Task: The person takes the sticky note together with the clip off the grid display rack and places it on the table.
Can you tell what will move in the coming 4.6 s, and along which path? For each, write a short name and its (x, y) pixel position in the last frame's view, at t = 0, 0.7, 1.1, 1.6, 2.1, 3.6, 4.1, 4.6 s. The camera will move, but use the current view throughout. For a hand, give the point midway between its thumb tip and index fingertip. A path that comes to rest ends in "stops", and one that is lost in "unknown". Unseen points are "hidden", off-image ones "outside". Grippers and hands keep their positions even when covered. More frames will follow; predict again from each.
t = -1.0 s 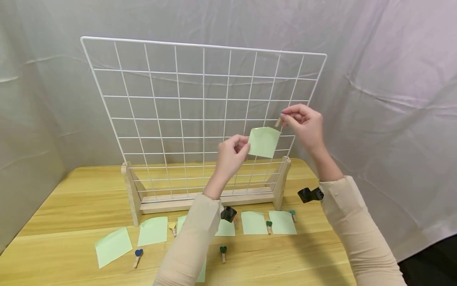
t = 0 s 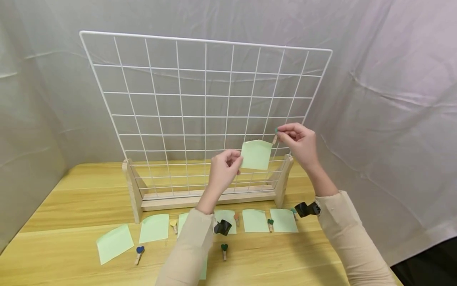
light green sticky note: (256, 155) (249, 164) (243, 170) (237, 178) (234, 188) (229, 217) (233, 227) (237, 236)
wooden clip with teal heart: (276, 137) (272, 151) (271, 157) (269, 169) (266, 178) (255, 215) (257, 229) (260, 238)
left hand: (244, 157) (236, 166) (232, 169) (226, 178) (222, 187) (218, 212) (223, 221) (228, 232)
right hand: (280, 132) (276, 146) (274, 154) (271, 165) (269, 174) (256, 210) (258, 223) (261, 231)

